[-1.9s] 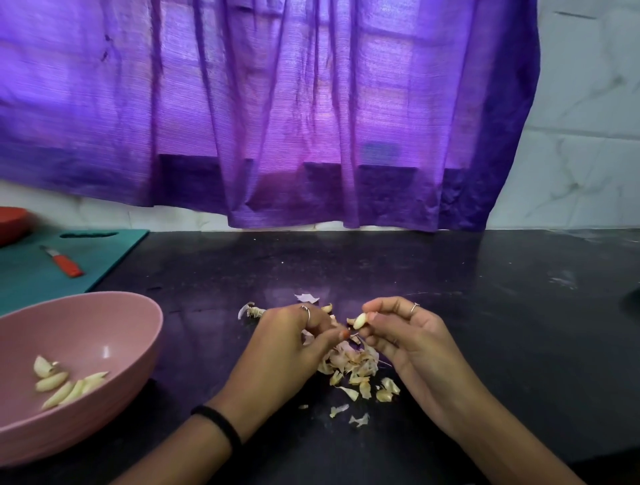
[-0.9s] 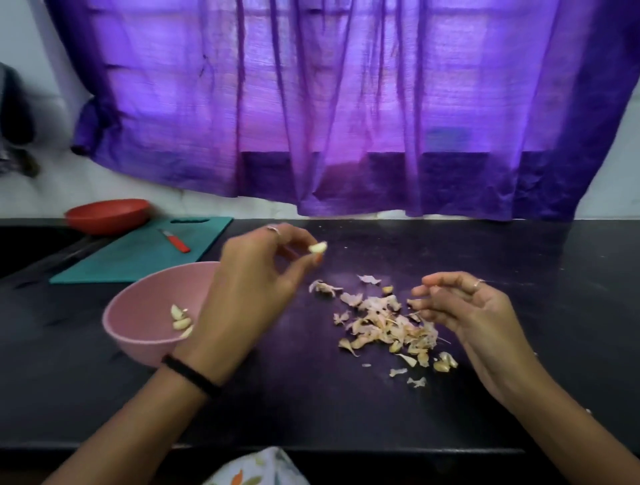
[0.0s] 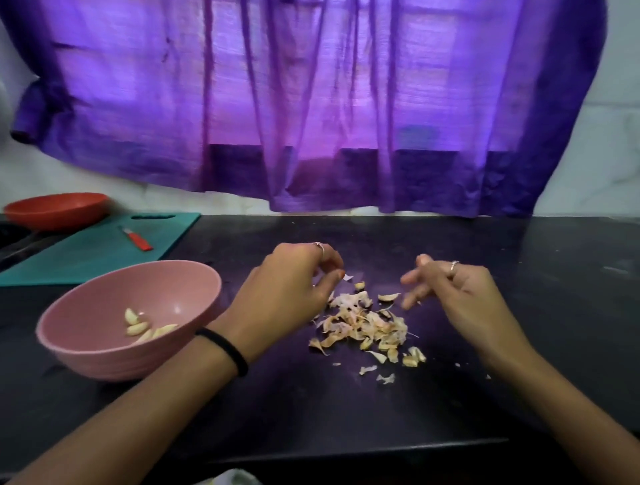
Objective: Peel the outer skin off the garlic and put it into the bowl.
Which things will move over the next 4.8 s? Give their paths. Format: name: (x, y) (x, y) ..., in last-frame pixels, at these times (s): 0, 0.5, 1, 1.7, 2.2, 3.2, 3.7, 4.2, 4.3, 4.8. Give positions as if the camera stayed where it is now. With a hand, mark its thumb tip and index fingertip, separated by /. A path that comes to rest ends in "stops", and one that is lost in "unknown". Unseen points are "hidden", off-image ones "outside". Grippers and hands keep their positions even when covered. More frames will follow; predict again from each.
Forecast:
small slender garlic clove: (388, 297) (388, 297) (380, 283) (363, 278) (362, 269) (425, 304) (423, 282) (414, 268) (412, 265) (373, 277)
left hand: (340, 272)/(343, 268) (340, 274)/(342, 274) (353, 277)/(356, 272) (364, 280)/(364, 279) (360, 268)/(361, 272) (337, 265)/(343, 275) (334, 264)/(340, 273) (337, 264)/(344, 272) (338, 264)/(344, 272) (370, 280)/(377, 282)
right hand: (419, 258)/(401, 279) (388, 298)/(378, 291) (383, 281)/(375, 285) (370, 283)/(364, 284) (364, 272)/(358, 271) (424, 303)/(426, 308) (424, 277)/(428, 282) (416, 317)/(423, 322) (414, 271)/(419, 274) (378, 279)/(366, 280)

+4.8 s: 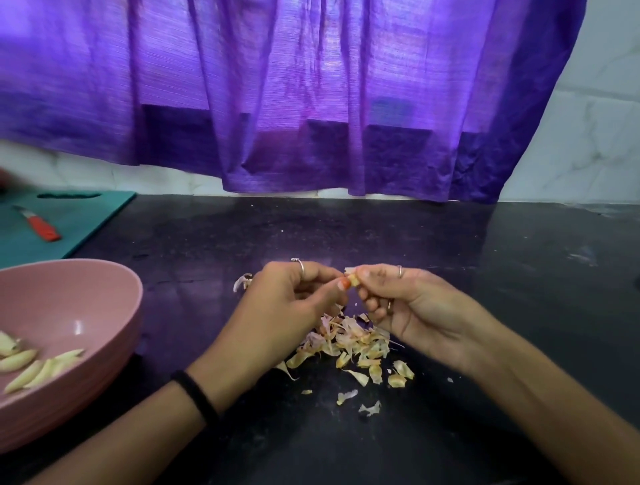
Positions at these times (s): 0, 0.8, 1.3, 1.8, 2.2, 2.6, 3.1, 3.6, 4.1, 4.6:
small slender garlic clove: (352, 278) (357, 270) (360, 265) (346, 274) (346, 275) (353, 265) (353, 266) (354, 262) stops
left hand: (347, 281)/(357, 283) (352, 289)/(350, 299) (334, 299)/(331, 303) (338, 276)/(348, 281) (342, 279)/(348, 284) (350, 272)/(358, 275) (356, 275)/(362, 272) (359, 272)/(363, 272) (358, 269)/(365, 263) (343, 261)/(342, 262)
right hand: (358, 280)/(341, 280) (350, 270)/(344, 280) (364, 278)/(355, 265) (347, 290)/(341, 283) (345, 280)/(345, 280) (356, 271)/(347, 271) (357, 273)/(351, 272) (352, 260)/(351, 266) stops

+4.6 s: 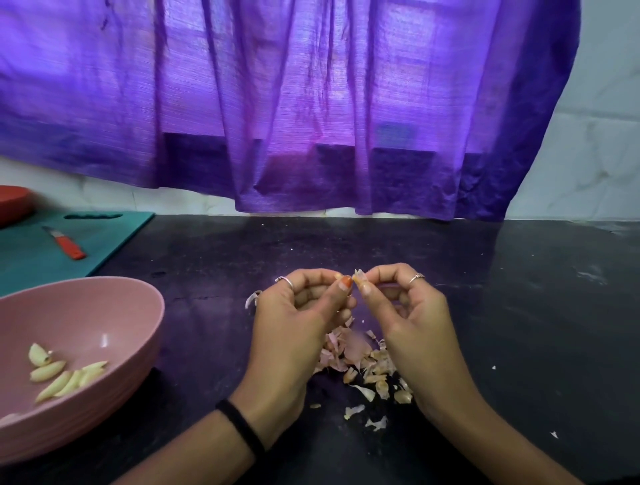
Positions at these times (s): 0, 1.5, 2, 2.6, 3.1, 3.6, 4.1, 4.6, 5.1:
small slender garlic clove: (358, 278) (347, 295) (353, 295) (356, 298) (357, 292) (354, 297) (358, 298) (351, 293) (349, 305)
left hand: (350, 279)/(349, 280) (349, 293)/(351, 289) (359, 299)/(360, 290) (360, 299)/(367, 284) (359, 301)/(361, 291) (356, 304)/(363, 296) (358, 304)/(370, 293) (350, 299)/(359, 295) (346, 297)/(353, 294)
right hand: (358, 278)/(355, 286) (349, 303)/(345, 297) (352, 298)/(353, 301) (355, 304)/(357, 306) (355, 302)/(357, 304) (360, 299)/(355, 291) (366, 298)/(363, 297) (370, 302)/(367, 308) (349, 311)/(349, 303)

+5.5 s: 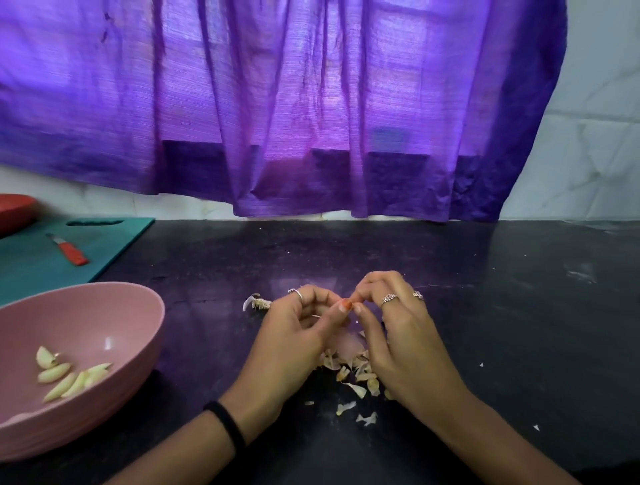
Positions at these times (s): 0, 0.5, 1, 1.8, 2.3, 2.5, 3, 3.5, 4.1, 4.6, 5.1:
small slender garlic clove: (349, 303) (349, 307) (352, 304) (357, 301) (353, 307) (355, 315) hidden hidden (368, 303) (362, 296) (357, 299)
left hand: (349, 302)/(349, 308) (345, 299)/(352, 311) (340, 313)/(353, 307) (355, 294)/(338, 328) (354, 296)/(338, 328) (356, 298)/(350, 335) (349, 292)/(338, 330) (353, 297)/(348, 328) (360, 292)/(361, 307) (357, 292)/(364, 298) (349, 301)/(359, 301)
right hand: (354, 302)/(346, 309) (358, 300)/(352, 313) (347, 310)/(353, 332) (362, 299)/(353, 322) (348, 308)/(347, 329) (355, 315)/(356, 335) (353, 307)/(363, 330) (356, 308)/(364, 325) (376, 303)/(380, 315) (369, 299)/(362, 294) (363, 306)/(357, 297)

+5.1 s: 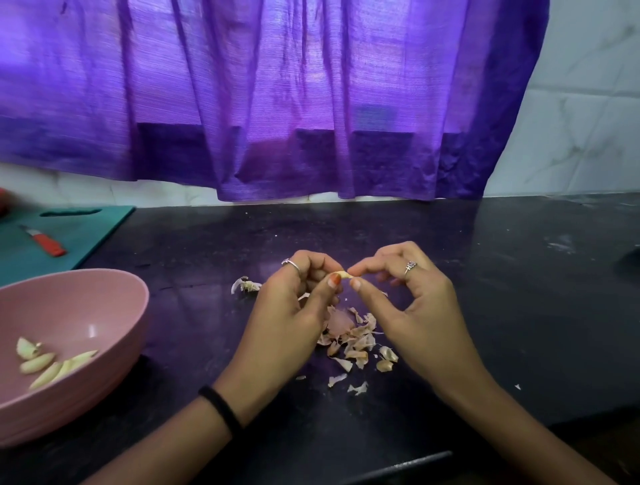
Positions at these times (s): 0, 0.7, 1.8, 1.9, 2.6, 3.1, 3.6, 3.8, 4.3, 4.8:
small slender garlic clove: (344, 275) (347, 279) (347, 292) (348, 292) (344, 300) (344, 297) (344, 296) (343, 298) (343, 304) (348, 313)
left hand: (337, 278)/(346, 276) (341, 284)/(351, 284) (342, 281)/(358, 298) (341, 288)/(358, 298) (339, 297)/(355, 299) (344, 300)/(353, 304) (343, 296)/(350, 308) (340, 298)/(353, 308) (340, 305)/(351, 316) (341, 313)/(354, 319)
right hand: (350, 281)/(344, 273) (346, 291)/(344, 283) (346, 299)/(339, 288) (345, 298)/(344, 286) (342, 305)/(348, 304) (344, 300)/(347, 303) (342, 298)/(345, 304) (346, 296)/(344, 303) (349, 301)/(348, 305) (349, 311)/(349, 309)

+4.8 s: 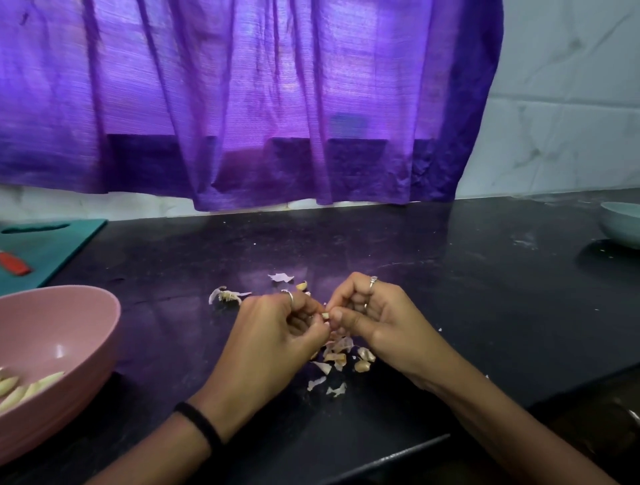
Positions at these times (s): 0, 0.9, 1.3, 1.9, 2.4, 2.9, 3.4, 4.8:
small slender garlic clove: (326, 316) (328, 301) (329, 301) (334, 301) (350, 292) (344, 293) (328, 300) hidden
left hand: (319, 316)/(332, 322) (324, 310)/(329, 314) (322, 306)/(330, 310) (308, 293)/(321, 295) (321, 302)/(317, 310) (315, 298)/(326, 281) (324, 306)/(328, 277) (217, 275)/(233, 258)
right hand: (327, 314)/(327, 312) (325, 309)/(321, 296) (329, 308)/(325, 295) (337, 306)/(329, 283) (355, 295)/(340, 285) (345, 299)/(331, 281) (333, 302)/(337, 267) (357, 271)/(344, 268)

